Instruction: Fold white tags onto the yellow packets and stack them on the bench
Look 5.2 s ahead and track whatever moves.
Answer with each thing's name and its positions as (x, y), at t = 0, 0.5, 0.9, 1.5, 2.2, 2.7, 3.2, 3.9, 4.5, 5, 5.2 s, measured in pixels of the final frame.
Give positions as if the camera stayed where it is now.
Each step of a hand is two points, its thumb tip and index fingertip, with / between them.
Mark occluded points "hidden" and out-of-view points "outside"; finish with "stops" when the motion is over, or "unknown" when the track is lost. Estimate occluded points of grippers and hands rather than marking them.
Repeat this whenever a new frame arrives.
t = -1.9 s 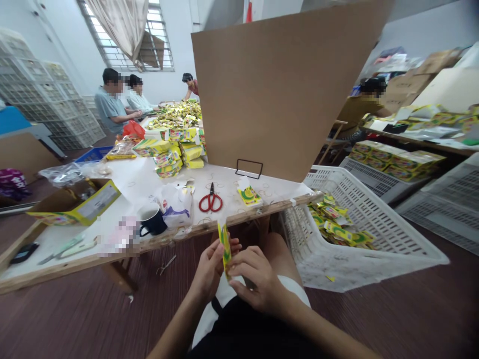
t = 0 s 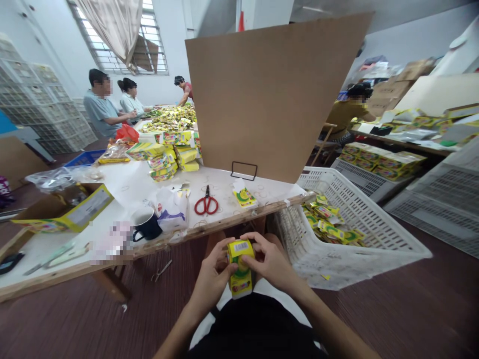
yellow packet with white flap: (243, 195) (243, 195) (243, 195) (243, 195) (243, 195) (242, 196) (229, 256) (235, 252) (245, 266) (240, 265) (240, 265)
left hand: (240, 265)/(236, 241) (238, 265)/(232, 240) (241, 267)/(236, 243) (243, 268)/(236, 244) (231, 252)/(229, 238) (228, 249)/(229, 242) (222, 248)/(234, 243) (231, 253)/(219, 233) (242, 269)/(227, 234) (237, 261)/(234, 240) (238, 263)/(231, 240)
right hand: (244, 257)/(241, 240) (241, 255)/(239, 239) (243, 257)/(239, 243) (243, 248)/(239, 243) (276, 196)/(278, 187) (248, 202)/(247, 206) (230, 265)/(226, 239) (240, 244)/(239, 234) (247, 246)/(243, 248) (241, 255)/(235, 238) (241, 254)/(234, 237)

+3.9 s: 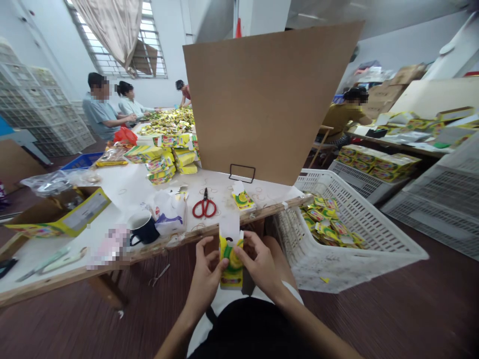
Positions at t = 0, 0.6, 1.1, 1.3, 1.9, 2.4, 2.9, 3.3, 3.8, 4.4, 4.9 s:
yellow packet with white flap: (231, 256) (242, 271) (237, 270) (237, 269) hidden hidden hidden hidden hidden hidden hidden
yellow packet with white flap: (242, 198) (242, 198) (242, 198) (242, 198) (242, 198) (242, 198) (210, 246) (224, 258) (222, 252) (225, 259) (234, 266)
left hand: (229, 256)/(216, 237) (240, 273)/(225, 237) (235, 264)/(231, 244) (235, 267)/(229, 243) (230, 260)/(219, 234) (226, 258)/(225, 243) (202, 241)/(220, 238) (221, 254)/(225, 242) (221, 252)/(220, 244) (222, 257)/(213, 233) (230, 264)/(221, 237)
right hand: (237, 248)/(236, 237) (244, 249)/(241, 252) (238, 259)/(233, 241) (238, 258)/(232, 241) (280, 205)/(279, 198) (243, 208)/(247, 208) (217, 272)/(209, 270) (223, 255)/(218, 236) (227, 245)/(226, 250) (230, 249)/(226, 232) (238, 242)/(233, 230)

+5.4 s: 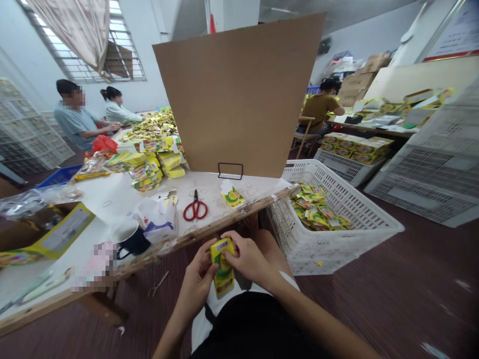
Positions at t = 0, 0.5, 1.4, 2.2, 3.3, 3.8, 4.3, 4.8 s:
yellow packet with white flap: (222, 264) (222, 267) (233, 269) hidden hidden hidden hidden hidden
yellow packet with white flap: (232, 195) (232, 195) (232, 195) (232, 196) (221, 257) (210, 255) (206, 266) (215, 251)
left hand: (221, 264)/(217, 241) (219, 265)/(214, 243) (227, 264)/(221, 245) (219, 257)/(214, 243) (213, 251)/(218, 246) (219, 254)/(217, 243) (187, 256)/(213, 246) (218, 256)/(217, 247)
right hand: (227, 254)/(221, 241) (226, 248)/(222, 241) (230, 247)/(234, 245) (235, 202)/(236, 206) (223, 246)/(219, 240) (218, 253)/(213, 252) (211, 263)/(206, 254) (223, 250)/(215, 260)

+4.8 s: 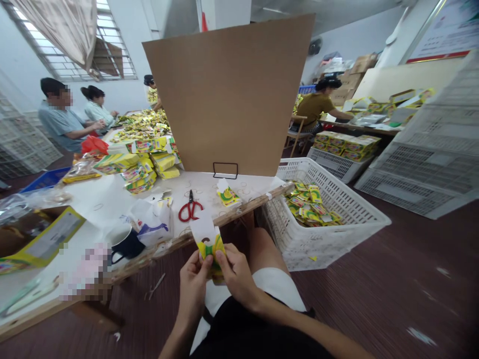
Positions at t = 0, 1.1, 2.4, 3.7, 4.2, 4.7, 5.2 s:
yellow packet with white flap: (211, 251) (218, 255) (221, 267) hidden hidden hidden hidden
yellow packet with white flap: (227, 194) (227, 194) (227, 194) (227, 194) (226, 196) (202, 252) (217, 261)
left hand: (214, 257)/(213, 247) (216, 261)/(203, 239) (218, 265)/(214, 243) (219, 261)/(207, 235) (216, 262)/(212, 244) (194, 246)/(210, 241) (214, 258)/(218, 248)
right hand: (218, 250)/(211, 261) (224, 253)/(221, 234) (225, 256)/(220, 242) (269, 209)/(269, 201) (226, 204)/(229, 199) (211, 267)/(215, 271) (221, 250)/(215, 233)

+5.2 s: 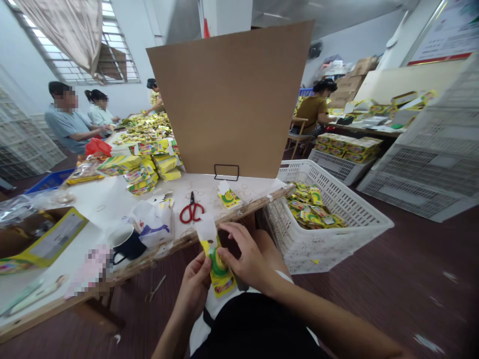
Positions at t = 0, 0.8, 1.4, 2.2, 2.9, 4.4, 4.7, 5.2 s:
yellow packet with white flap: (217, 262) (219, 265) (225, 273) (226, 271) (309, 180) hidden hidden hidden
yellow packet with white flap: (228, 197) (228, 197) (228, 197) (228, 197) (228, 197) (225, 264) (220, 263) (228, 262)
left hand: (214, 259)/(219, 249) (216, 266)/(206, 242) (222, 269)/(215, 246) (222, 268)/(214, 245) (228, 262)/(214, 240) (218, 258)/(224, 249) (216, 256)/(218, 248) (222, 260)/(208, 239)
right hand: (221, 251)/(216, 234) (225, 257)/(219, 240) (227, 250)/(219, 244) (228, 252)/(224, 244) (268, 202)/(270, 193) (221, 260)/(216, 246) (224, 250)/(225, 250) (233, 253)/(229, 237)

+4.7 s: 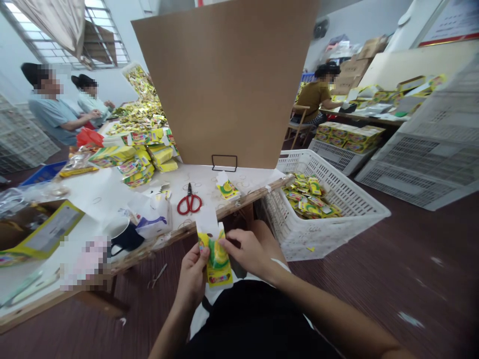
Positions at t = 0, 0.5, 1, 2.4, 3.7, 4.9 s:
yellow packet with white flap: (216, 255) (224, 255) (230, 262) hidden hidden hidden
yellow packet with white flap: (227, 188) (227, 188) (227, 188) (227, 188) (226, 187) (214, 242)
left hand: (212, 248)/(215, 240) (218, 252)/(204, 231) (225, 260)/(211, 232) (218, 251)/(208, 230) (216, 254)/(217, 244) (199, 244)/(218, 235)
right hand: (221, 242)/(221, 242) (229, 245)/(225, 229) (234, 241)/(228, 227) (281, 192)/(283, 182) (229, 201)/(235, 190) (226, 255)/(234, 261)

